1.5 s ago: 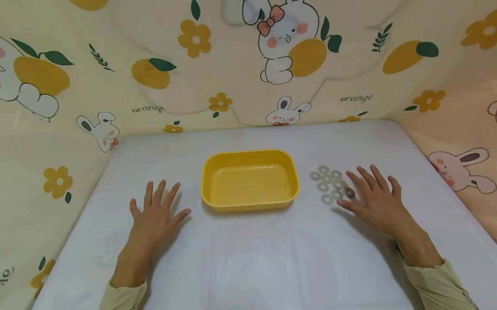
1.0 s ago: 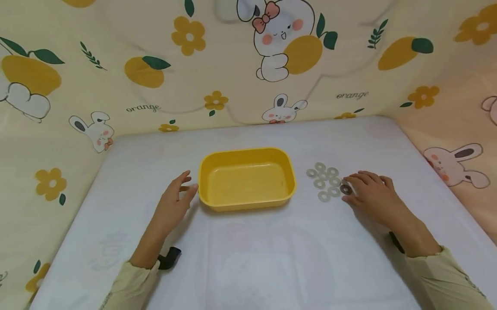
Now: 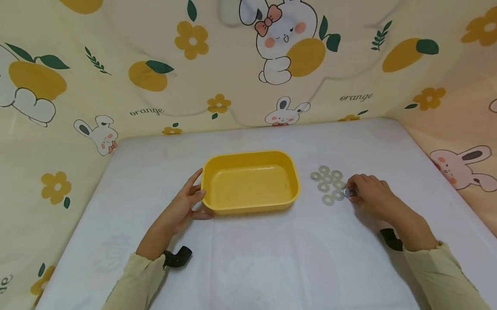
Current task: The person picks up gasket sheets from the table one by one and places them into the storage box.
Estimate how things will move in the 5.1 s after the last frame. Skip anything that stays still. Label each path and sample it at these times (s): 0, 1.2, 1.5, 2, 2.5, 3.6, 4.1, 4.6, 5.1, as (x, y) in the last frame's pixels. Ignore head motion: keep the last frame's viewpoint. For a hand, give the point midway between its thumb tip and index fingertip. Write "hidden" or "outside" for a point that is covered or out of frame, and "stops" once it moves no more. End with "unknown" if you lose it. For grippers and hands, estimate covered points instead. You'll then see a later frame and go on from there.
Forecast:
metal ring gasket: (349, 192) (351, 193) (351, 191) (338, 176) (313, 167) (283, 171) (280, 170) (280, 181) (280, 181)
right hand: (353, 193) (352, 196) (353, 194) (340, 178) (314, 170) (285, 174) (281, 173) (289, 169) (323, 159)

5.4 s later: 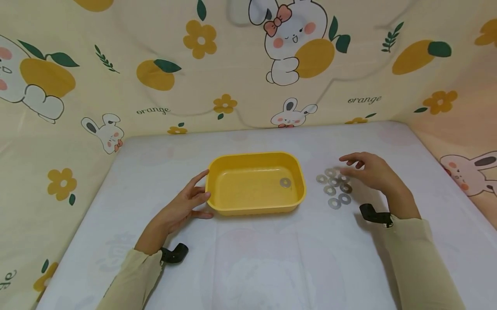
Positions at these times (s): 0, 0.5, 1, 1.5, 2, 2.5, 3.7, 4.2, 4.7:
right hand: (343, 166) (347, 176) (351, 177) (344, 174) (346, 174) (346, 171) (350, 173) (350, 173) (349, 166)

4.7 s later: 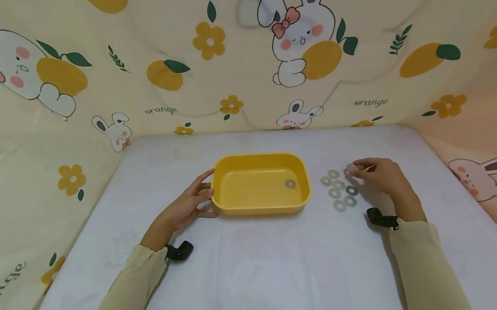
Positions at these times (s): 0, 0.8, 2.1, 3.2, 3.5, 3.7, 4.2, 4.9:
metal ring gasket: (352, 168) (343, 155) (314, 161) (286, 175) (284, 178) (283, 187) (288, 189) (288, 189)
right hand: (355, 169) (346, 157) (317, 164) (290, 178) (287, 180) (288, 178) (300, 171) (328, 172)

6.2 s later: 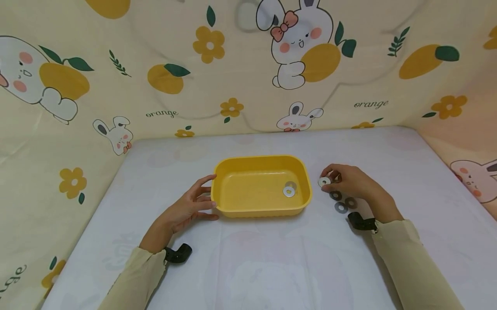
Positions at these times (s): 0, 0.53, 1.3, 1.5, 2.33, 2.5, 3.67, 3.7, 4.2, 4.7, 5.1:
metal ring gasket: (324, 182) (323, 182) (322, 170) (322, 166) (297, 162) (285, 169) (277, 189) stops
right hand: (325, 183) (325, 184) (325, 172) (325, 170) (299, 166) (288, 171) (289, 172) (290, 171) (318, 158) (330, 162) (336, 171)

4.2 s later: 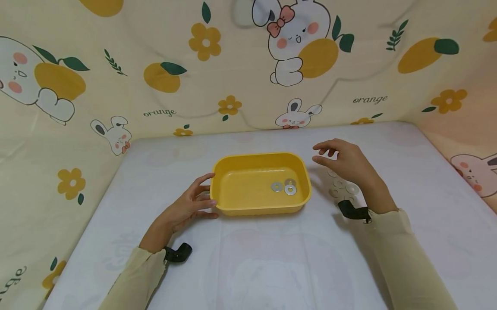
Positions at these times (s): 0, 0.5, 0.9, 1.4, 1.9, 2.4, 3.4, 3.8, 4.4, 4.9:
metal ring gasket: (333, 173) (333, 173) (333, 173) (334, 172) (332, 173) (331, 172) (329, 171) (328, 171) (327, 167) (326, 164)
right hand: (317, 155) (329, 159) (335, 168) (336, 173) (337, 174) (334, 174) (331, 172) (330, 173) (329, 169) (328, 165)

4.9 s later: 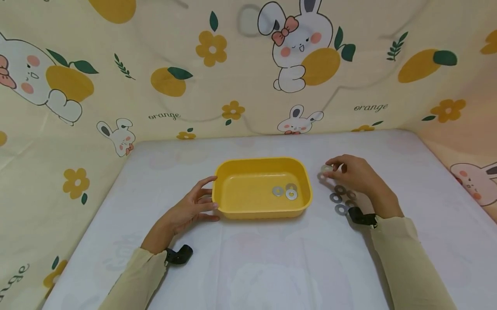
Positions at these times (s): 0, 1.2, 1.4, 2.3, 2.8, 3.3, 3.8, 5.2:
metal ring gasket: (327, 169) (329, 157) (329, 157) (319, 158) (303, 169) (293, 179) (283, 193) (282, 200)
right hand: (329, 170) (330, 160) (331, 159) (320, 161) (306, 172) (296, 183) (288, 191) (334, 176)

